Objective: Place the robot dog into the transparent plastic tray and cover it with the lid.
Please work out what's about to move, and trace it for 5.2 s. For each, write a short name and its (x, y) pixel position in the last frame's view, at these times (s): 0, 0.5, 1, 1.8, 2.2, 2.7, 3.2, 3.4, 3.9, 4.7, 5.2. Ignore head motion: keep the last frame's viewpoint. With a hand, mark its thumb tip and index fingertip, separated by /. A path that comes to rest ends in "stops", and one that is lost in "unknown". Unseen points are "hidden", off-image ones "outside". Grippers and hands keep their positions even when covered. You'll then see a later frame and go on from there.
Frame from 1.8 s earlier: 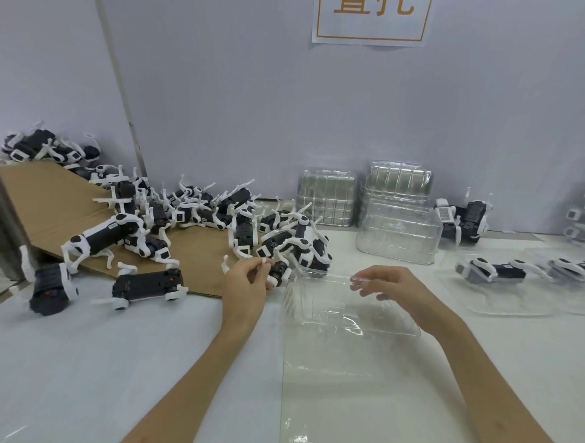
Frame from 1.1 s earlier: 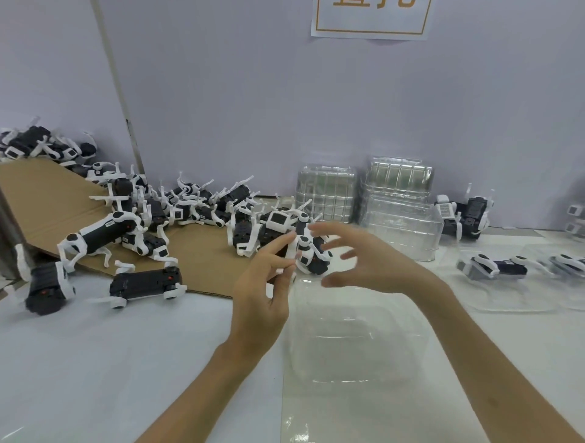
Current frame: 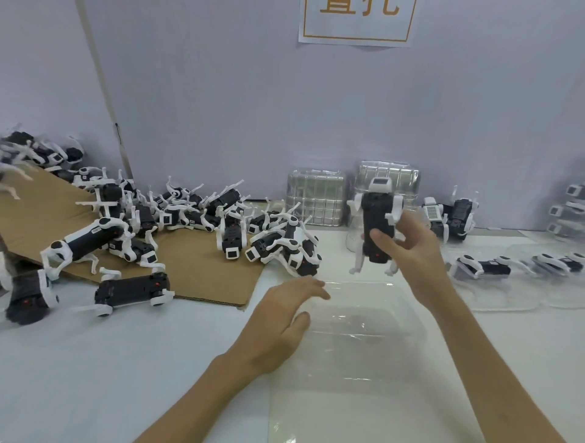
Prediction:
black and white robot dog: (378, 224) (350, 266) (335, 291) (324, 288) (321, 280) (316, 270) (317, 272) (325, 276) (335, 290) (409, 274) (447, 266)
transparent plastic tray: (352, 329) (340, 315) (333, 317) (322, 308) (321, 298) (318, 276) (318, 274) (326, 278) (333, 306) (409, 292) (447, 283)
left hand: (305, 315)/(329, 297) (294, 298)/(302, 275) (288, 300)/(308, 274) (286, 283)/(293, 269) (291, 274)/(274, 248) (300, 281)/(269, 244) (294, 275)/(265, 245) (279, 267)/(267, 250) (296, 281)/(291, 261) (297, 293)/(301, 284) (297, 294)/(301, 288)
right hand: (372, 233)/(375, 212) (352, 278)/(355, 251) (345, 290)/(334, 277) (366, 260)/(362, 259) (356, 266)/(340, 266) (350, 273)/(353, 245) (349, 270)/(348, 252) (356, 272)/(355, 259) (368, 280)/(346, 268) (356, 291)/(337, 284) (384, 279)/(382, 267)

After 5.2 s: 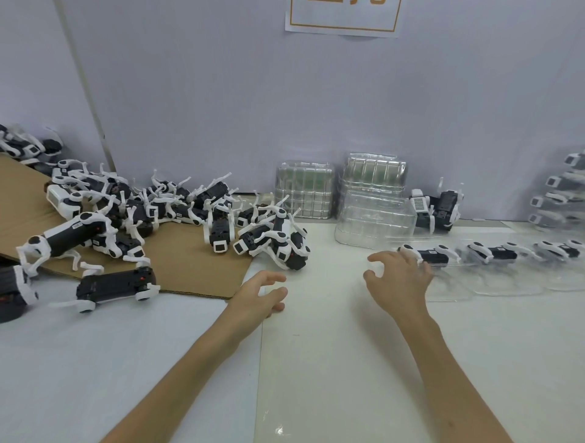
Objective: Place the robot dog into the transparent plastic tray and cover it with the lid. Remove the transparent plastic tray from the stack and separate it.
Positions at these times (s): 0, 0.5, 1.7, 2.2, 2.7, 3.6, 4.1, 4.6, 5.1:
black and white robot dog: (431, 256) (474, 253) (465, 252) stops
transparent plastic tray: (431, 272) (474, 269) (469, 267) stops
transparent plastic tray: hidden hidden (318, 191) (290, 241) (285, 249) (302, 258) (301, 260) (301, 259) (298, 262)
transparent plastic tray: hidden hidden (319, 192) (291, 242) (286, 251) (303, 260) (302, 262) stops
left hand: (285, 286)/(289, 279) (287, 287)/(291, 280) (296, 288)/(296, 280) (285, 273)/(296, 269) (283, 273)/(282, 275) (279, 262)/(300, 259) (281, 270)/(294, 262) (283, 271)/(293, 264) (282, 273)/(288, 270)
right hand: (371, 270)/(369, 258) (405, 266)/(416, 247) (333, 218)/(332, 192) (293, 275)/(307, 267) (288, 277)/(299, 275) (303, 266)/(305, 267) (302, 265)/(310, 270) (309, 262)/(314, 264) (312, 258)/(314, 257)

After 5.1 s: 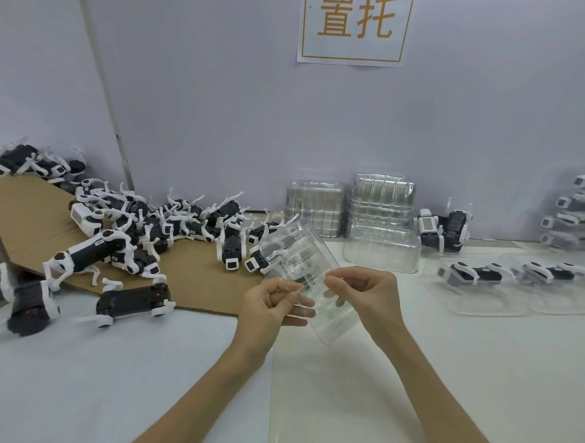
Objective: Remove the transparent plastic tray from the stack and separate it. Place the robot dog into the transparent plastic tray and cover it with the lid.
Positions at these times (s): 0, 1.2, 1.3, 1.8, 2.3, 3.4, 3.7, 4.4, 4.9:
black and white robot dog: (281, 254) (281, 254) (281, 254) (281, 254) (281, 254) (292, 244) (298, 207) (337, 265) (335, 295)
transparent plastic tray: (309, 281) (292, 299) (294, 300) (299, 305) (298, 273) (330, 325) stops
transparent plastic tray: (313, 283) (385, 235) (385, 235) (380, 240) stops
left hand: (294, 292)/(300, 289) (259, 301)/(265, 296) (262, 301)/(267, 297) (265, 302)/(271, 297) (260, 297)/(265, 289) (285, 235)/(276, 246) (289, 200)/(293, 219) (309, 265)/(320, 271) (298, 280)/(307, 269)
right hand: (324, 278)/(326, 277) (391, 228)/(389, 221) (393, 230)/(392, 221) (397, 239)/(392, 226) (324, 281)/(319, 265) (378, 268)/(372, 264) (379, 266)/(374, 259) (353, 267)/(354, 256) (346, 278)/(343, 284)

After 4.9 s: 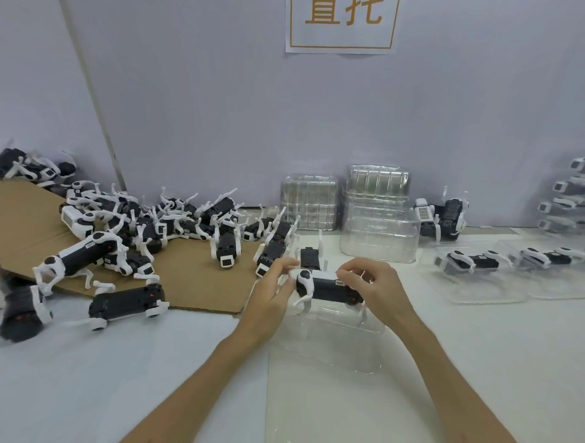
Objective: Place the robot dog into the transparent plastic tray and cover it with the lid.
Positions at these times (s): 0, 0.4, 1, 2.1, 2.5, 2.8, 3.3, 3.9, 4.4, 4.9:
black and white robot dog: (329, 289) (330, 293) (331, 293) (323, 293) (315, 286) (317, 281) (320, 276) (325, 277) (371, 296) (365, 293)
transparent plastic tray: (327, 322) (327, 320) (329, 320) (322, 314) (315, 294) (316, 288) (320, 280) (326, 281) (370, 310) (370, 313)
left hand: (293, 275)/(301, 264) (302, 276)/(308, 257) (309, 281)/(313, 267) (304, 287)/(299, 275) (296, 285)/(274, 255) (299, 287)/(272, 252) (308, 295)/(278, 253) (303, 279)/(286, 256) (310, 299)/(313, 290) (318, 317)/(331, 297)
right hand: (340, 272)/(337, 278) (339, 276)/(339, 281) (352, 289)/(336, 281) (341, 280)/(353, 294) (338, 280)/(341, 253) (339, 284)/(345, 251) (340, 276)/(351, 243) (352, 276)/(352, 247) (391, 286)/(385, 275) (345, 287)/(344, 280)

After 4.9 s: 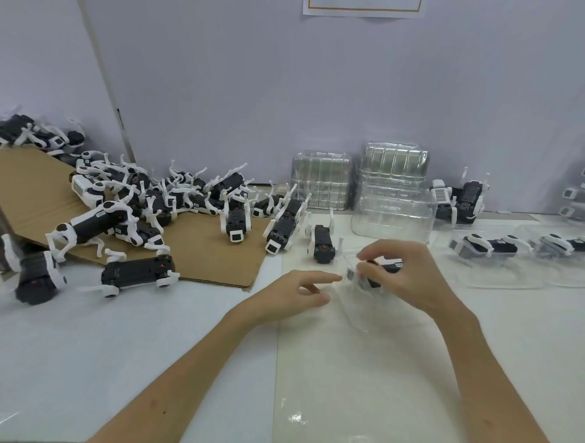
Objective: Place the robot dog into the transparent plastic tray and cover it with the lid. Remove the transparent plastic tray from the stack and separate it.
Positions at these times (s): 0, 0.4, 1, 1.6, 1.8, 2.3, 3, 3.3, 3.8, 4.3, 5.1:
black and white robot dog: (490, 246) (490, 246) (490, 246) (490, 246) (550, 244) (573, 244) (563, 244) stops
black and white robot dog: (379, 272) (408, 254) (417, 249) (443, 245) (463, 245) (495, 247) (484, 247) stops
transparent plastic tray: (494, 262) (494, 262) (494, 262) (494, 262) (554, 260) (577, 259) (564, 259) stops
transparent plastic tray: (384, 292) (408, 272) (419, 267) (446, 262) (467, 261) (499, 262) (488, 262) stops
transparent plastic tray: (393, 215) (393, 215) (393, 215) (393, 215) (393, 215) (393, 215) (382, 212) (379, 201) (375, 188) (330, 241) (317, 267)
left hand: (328, 294)/(342, 275) (326, 302)/(339, 294) (326, 302)/(338, 293) (326, 303)/(339, 295) (326, 303)/(339, 295) (327, 303)/(339, 295) (328, 304)/(339, 292) (328, 302)/(339, 289) (329, 303)/(339, 289) (268, 235)/(280, 240) (268, 244)/(273, 251)
right hand: (358, 265)/(358, 258) (376, 250)/(373, 255) (363, 256)/(348, 250) (373, 258)/(394, 237) (399, 252)/(419, 237) (418, 257)/(436, 240) (394, 227)/(399, 191) (390, 214)/(396, 187) (371, 210)/(391, 182) (329, 294)/(331, 250) (362, 258)/(353, 257)

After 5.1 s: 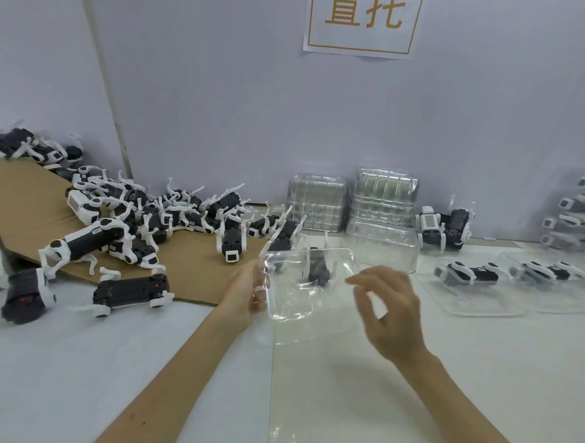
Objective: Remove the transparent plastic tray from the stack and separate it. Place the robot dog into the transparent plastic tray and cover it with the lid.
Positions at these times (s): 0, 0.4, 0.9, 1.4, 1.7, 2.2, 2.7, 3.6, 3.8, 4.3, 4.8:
black and white robot dog: (318, 266) (318, 266) (338, 271) (347, 240) (323, 260) (322, 283) (323, 284) (318, 288) (315, 277) (320, 276) (321, 267)
transparent plastic tray: (313, 290) (309, 326) (317, 328) (319, 317) (319, 315) (318, 311) (318, 311) (318, 307) (316, 287) (322, 283) (321, 270)
left hand: (264, 266)/(269, 272) (273, 271)/(271, 280) (267, 261)/(282, 273) (287, 269)/(288, 268) (284, 265)/(286, 269) (278, 266)/(285, 268) (292, 260)/(289, 268) (282, 266)/(278, 261) (278, 257)/(273, 246) (308, 280)/(280, 239) (303, 272)/(283, 264)
right hand: (357, 283)/(348, 281) (336, 276)/(331, 268) (345, 278)/(363, 278) (361, 255)/(366, 236) (341, 280)/(342, 252) (344, 296)/(334, 271) (347, 298)/(333, 277) (364, 280)/(357, 276) (353, 269)/(341, 282) (354, 264)/(354, 261) (352, 270)/(355, 251)

